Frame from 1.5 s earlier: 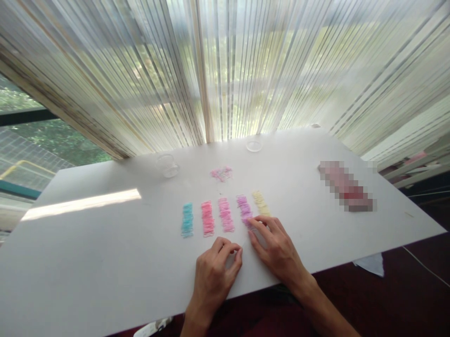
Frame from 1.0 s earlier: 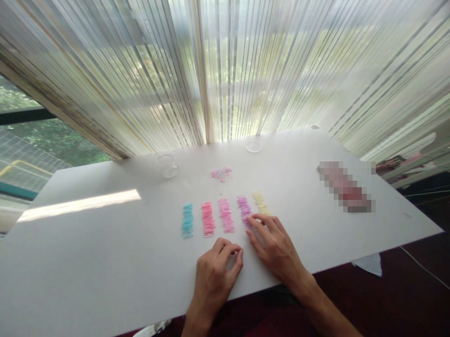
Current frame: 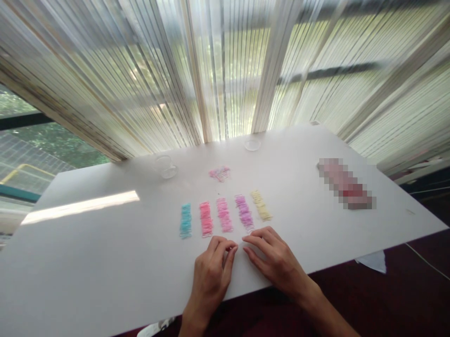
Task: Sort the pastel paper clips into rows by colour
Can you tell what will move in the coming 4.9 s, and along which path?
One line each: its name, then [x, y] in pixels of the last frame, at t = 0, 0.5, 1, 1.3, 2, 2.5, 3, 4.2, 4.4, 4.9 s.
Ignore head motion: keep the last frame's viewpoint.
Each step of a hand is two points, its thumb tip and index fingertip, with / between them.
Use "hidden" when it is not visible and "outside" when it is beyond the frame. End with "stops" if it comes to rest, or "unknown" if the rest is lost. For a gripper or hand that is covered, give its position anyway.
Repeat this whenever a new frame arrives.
left hand: [232, 248]/[236, 248] [187, 245]/[189, 245] [180, 243]/[182, 241] [182, 244]/[182, 241] [183, 239]/[182, 238] [185, 240]/[184, 233] [177, 241]/[180, 239] [235, 179]/[220, 166] [238, 176]/[224, 167] [231, 180]/[230, 172]
right hand: [248, 246]/[242, 240] [250, 245]/[244, 243] [250, 244]/[244, 244] [251, 244]/[244, 245] [251, 245]/[244, 246] [250, 244]/[245, 247] [254, 243]/[251, 248] [261, 168]/[258, 174] stops

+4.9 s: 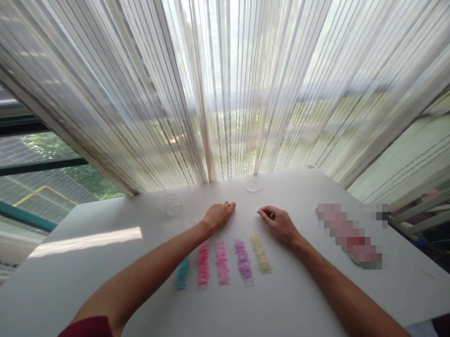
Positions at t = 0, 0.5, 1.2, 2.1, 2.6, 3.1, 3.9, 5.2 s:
pile of mixed pastel paper clips: [229, 211] hidden hidden [234, 315] [233, 312] [238, 318] [229, 322] [229, 322]

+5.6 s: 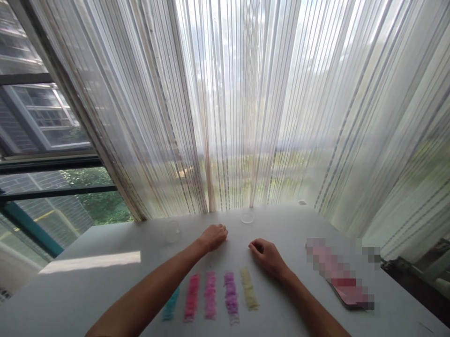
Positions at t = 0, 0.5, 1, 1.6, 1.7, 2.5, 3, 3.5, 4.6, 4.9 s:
right hand: [250, 245]/[248, 251] [251, 244]/[251, 249] [251, 262]/[253, 268] [231, 336]/outside [230, 336]/outside outside outside outside stops

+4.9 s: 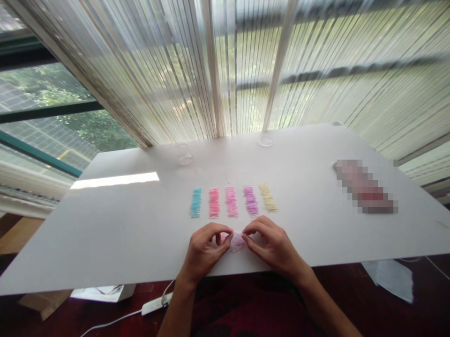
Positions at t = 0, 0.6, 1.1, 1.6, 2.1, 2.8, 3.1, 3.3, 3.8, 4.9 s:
purple paper clip: [238, 233] [238, 232] [256, 222] [255, 222] [255, 221] [254, 217] stops
left hand: [230, 236]/[231, 233] [230, 235]/[232, 234] [229, 234]/[230, 233] [230, 234]/[230, 233] [230, 234]/[230, 233] [217, 242]/[218, 242] [217, 243]/[217, 242] [212, 240]/[214, 236] [218, 243]/[219, 244] [230, 244]/[232, 244]
right hand: [245, 235]/[244, 238] [247, 232]/[245, 237] [264, 225]/[261, 227] [264, 224]/[262, 224] [260, 231]/[254, 227] [259, 227]/[254, 221] [258, 227]/[254, 221] [259, 229]/[254, 224] [259, 232]/[255, 230] [243, 240]/[239, 242]

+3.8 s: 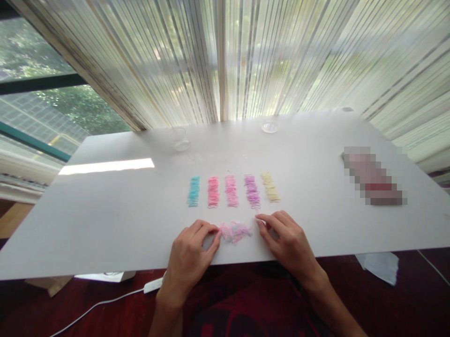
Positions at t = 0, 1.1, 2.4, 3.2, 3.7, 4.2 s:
light pink paper clip: hidden [235, 230] [238, 225] [234, 210] stops
left hand: [217, 233]/[218, 234] [230, 234]/[232, 234] [231, 229]/[234, 227] [229, 212]/[230, 211] [229, 208]/[230, 208] [231, 227]/[230, 225]
right hand: [260, 223]/[255, 220] [243, 230]/[239, 232] [246, 226]/[242, 228] [250, 222]/[245, 224] stops

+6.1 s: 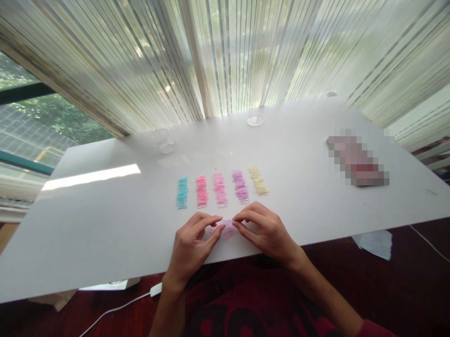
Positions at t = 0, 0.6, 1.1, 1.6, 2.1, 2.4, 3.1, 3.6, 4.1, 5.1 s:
lilac paper clip: [227, 221] [218, 207] [220, 206] [223, 206] [246, 208] stops
coral pink paper clip: hidden hidden hidden hidden hidden hidden [212, 219] [213, 219] [202, 209] [201, 208]
left hand: [222, 226]/[224, 219] [213, 210]/[214, 208] [215, 207]/[216, 205] [217, 207]/[219, 205] [240, 210]/[242, 209] [240, 208]/[241, 206] [205, 225]/[206, 221] [209, 222]/[211, 222] [197, 210]/[199, 209] [210, 230]/[214, 225]
right hand: [236, 222]/[233, 224] [236, 220]/[233, 220] [237, 221]/[234, 221] [237, 220]/[234, 221] [266, 197]/[262, 201] [258, 207]/[253, 209] [252, 213]/[245, 209] [253, 215]/[245, 210] [253, 216]/[247, 213] [252, 216]/[247, 214]

